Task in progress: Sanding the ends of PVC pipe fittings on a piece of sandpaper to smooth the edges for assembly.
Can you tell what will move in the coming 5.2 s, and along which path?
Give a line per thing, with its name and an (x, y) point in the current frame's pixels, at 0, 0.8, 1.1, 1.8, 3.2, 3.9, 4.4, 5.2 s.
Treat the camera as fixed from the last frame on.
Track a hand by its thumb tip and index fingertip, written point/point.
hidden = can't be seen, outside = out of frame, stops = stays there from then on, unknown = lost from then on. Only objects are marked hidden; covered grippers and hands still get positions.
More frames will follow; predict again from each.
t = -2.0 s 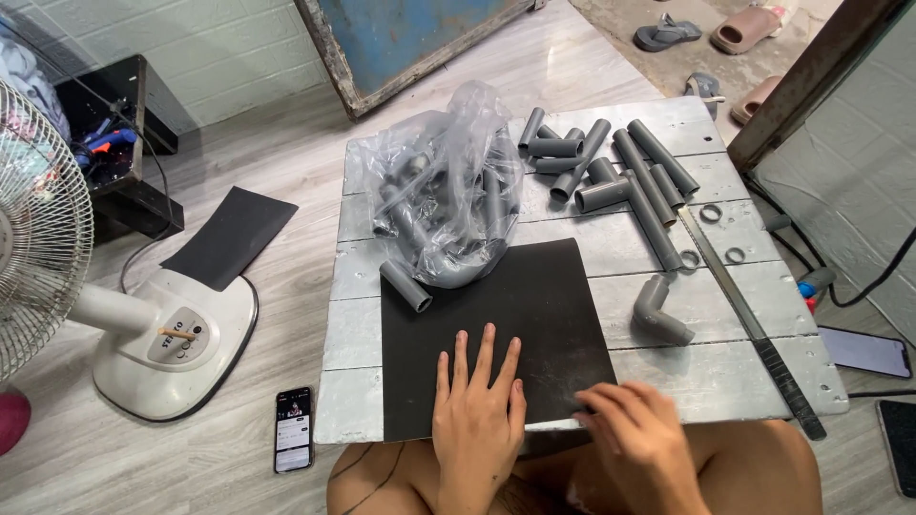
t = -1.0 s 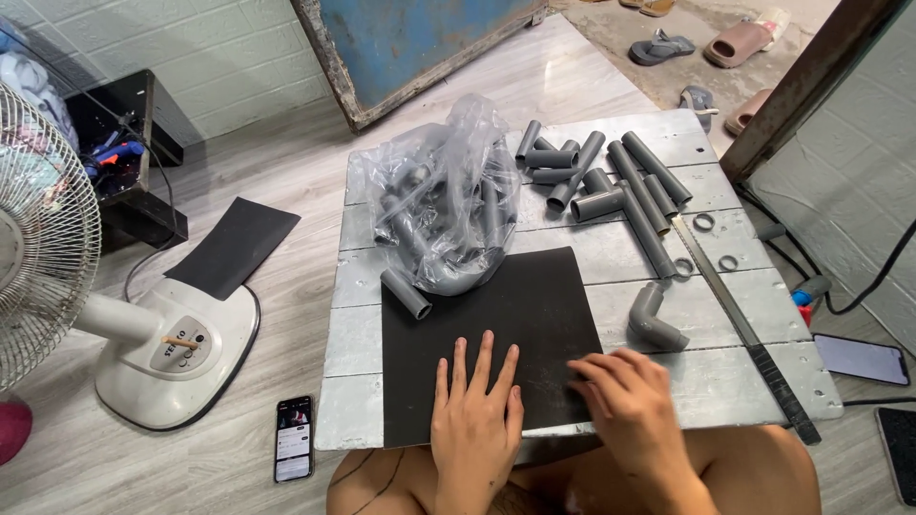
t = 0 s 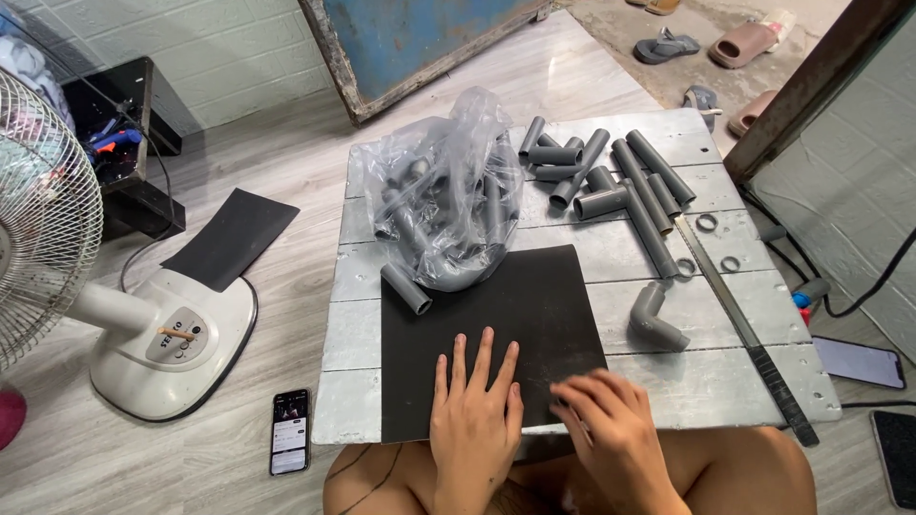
short gray PVC pipe piece: (558, 399) (566, 382) (565, 405) (564, 395) (603, 400) (601, 429) (605, 439) (615, 437)
left hand: (515, 389)/(513, 346) (516, 390)/(514, 345) (515, 388)/(513, 345) (516, 390)/(512, 346) (514, 393)/(512, 349) (594, 450)/(591, 430) (596, 458)/(594, 437) (610, 449)/(615, 447)
right hand: (558, 413)/(557, 392) (568, 394)/(565, 371) (565, 417)/(564, 395) (568, 410)/(562, 385) (617, 406)/(605, 384) (621, 428)/(600, 410) (618, 442)/(603, 416) (638, 442)/(616, 422)

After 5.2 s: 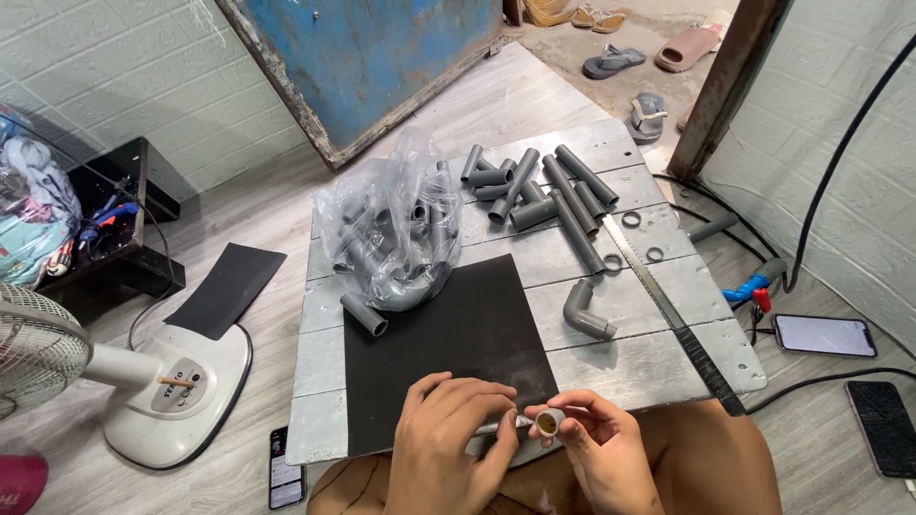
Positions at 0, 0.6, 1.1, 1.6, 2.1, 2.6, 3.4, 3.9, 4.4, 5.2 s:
short gray PVC pipe piece: (548, 422) (546, 427) (550, 426) (546, 432) (540, 429) (541, 432) (536, 413) (525, 384) (506, 396) (526, 386)
left hand: (510, 424)/(512, 421) (530, 428)/(533, 423) (519, 439)/(521, 429) (528, 443)/(524, 431) (509, 433)/(513, 426) (520, 437)/(521, 432) (467, 395)/(466, 378) (473, 382)/(464, 345) (464, 395)/(460, 344) (460, 401)/(463, 346)
right hand: (563, 423)/(552, 410) (546, 441)/(552, 415) (566, 433)/(559, 410) (554, 449)/(565, 425) (553, 445)/(561, 422) (545, 451)/(554, 428) (544, 432)/(543, 408) (524, 393)/(517, 373) (503, 401)/(499, 381) (519, 389)/(521, 372)

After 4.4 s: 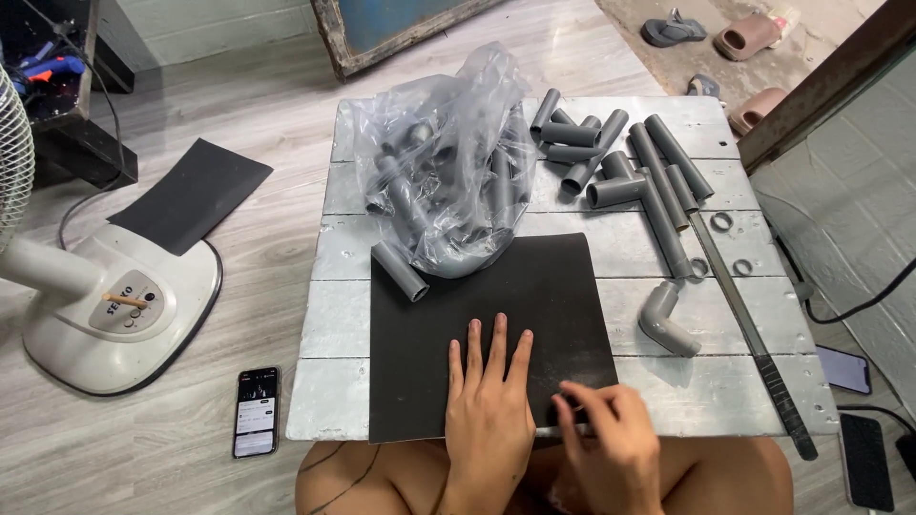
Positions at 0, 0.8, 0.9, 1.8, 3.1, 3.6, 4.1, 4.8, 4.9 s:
short gray PVC pipe piece: (571, 402) (595, 394) (596, 395) (601, 390) (644, 496) (647, 514) outside (634, 502) (634, 493)
left hand: (517, 391)/(525, 333) (512, 397)/(528, 337) (512, 396)/(528, 336) (508, 400)/(527, 339) outside/(659, 507) outside outside outside/(619, 509) outside/(620, 507)
right hand: (564, 406)/(567, 384) (584, 395)/(591, 378) (585, 393)/(593, 377) (587, 390)/(596, 373) (660, 486)/(624, 460) (666, 507)/(635, 481) outside/(657, 514) outside/(639, 481) outside/(641, 475)

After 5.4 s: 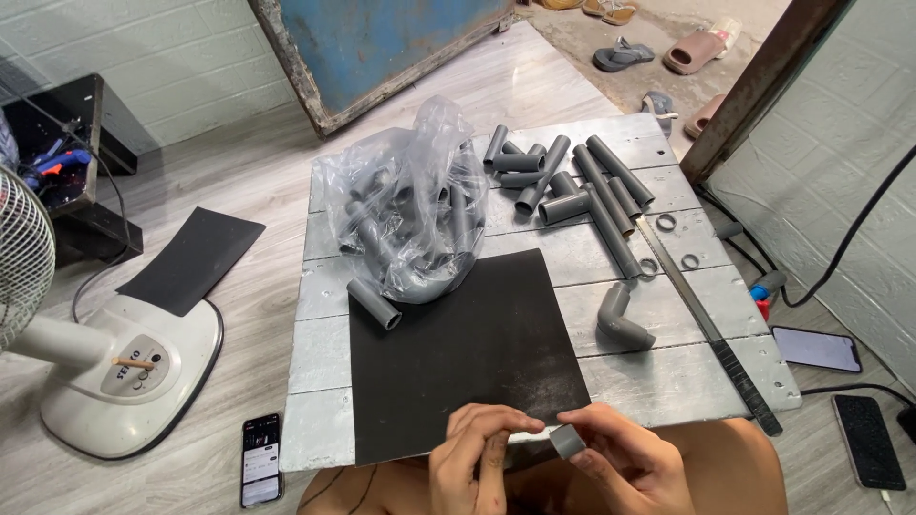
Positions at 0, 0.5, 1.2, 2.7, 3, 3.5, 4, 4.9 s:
short gray PVC pipe piece: (567, 441) (554, 434) (549, 432) (525, 394) (548, 366) (536, 347) (510, 331) (519, 323)
left hand: (510, 429)/(531, 432) (544, 461)/(540, 452) (531, 452)/(533, 443) (491, 395)/(486, 358) (493, 389)/(491, 375) (471, 403)/(484, 374) (481, 398)/(484, 373) (485, 398)/(485, 379)
right hand: (575, 459)/(564, 423) (564, 458)/(561, 425) (555, 456)/(554, 423) (531, 413)/(517, 382) (557, 380)/(543, 352) (553, 372)/(534, 337) (517, 343)/(503, 323) (528, 336)/(513, 315)

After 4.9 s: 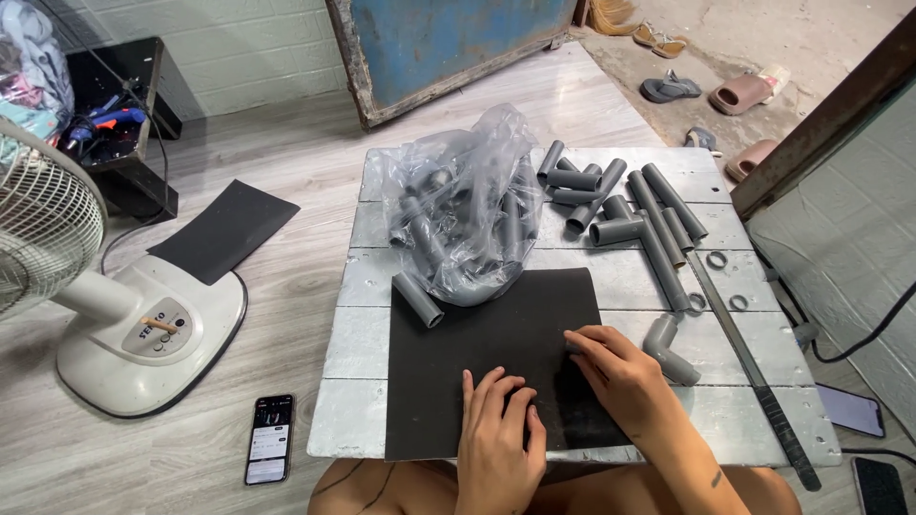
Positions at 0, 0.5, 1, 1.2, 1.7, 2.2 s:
short gray PVC pipe piece: (572, 345) (585, 368) (582, 361) (588, 384) (594, 401) (590, 410)
right hand: (579, 359)/(568, 336) (592, 382)/(584, 362) (588, 375)/(579, 351) (595, 399)/(584, 379) (602, 418)/(594, 394) (601, 425)/(587, 408)

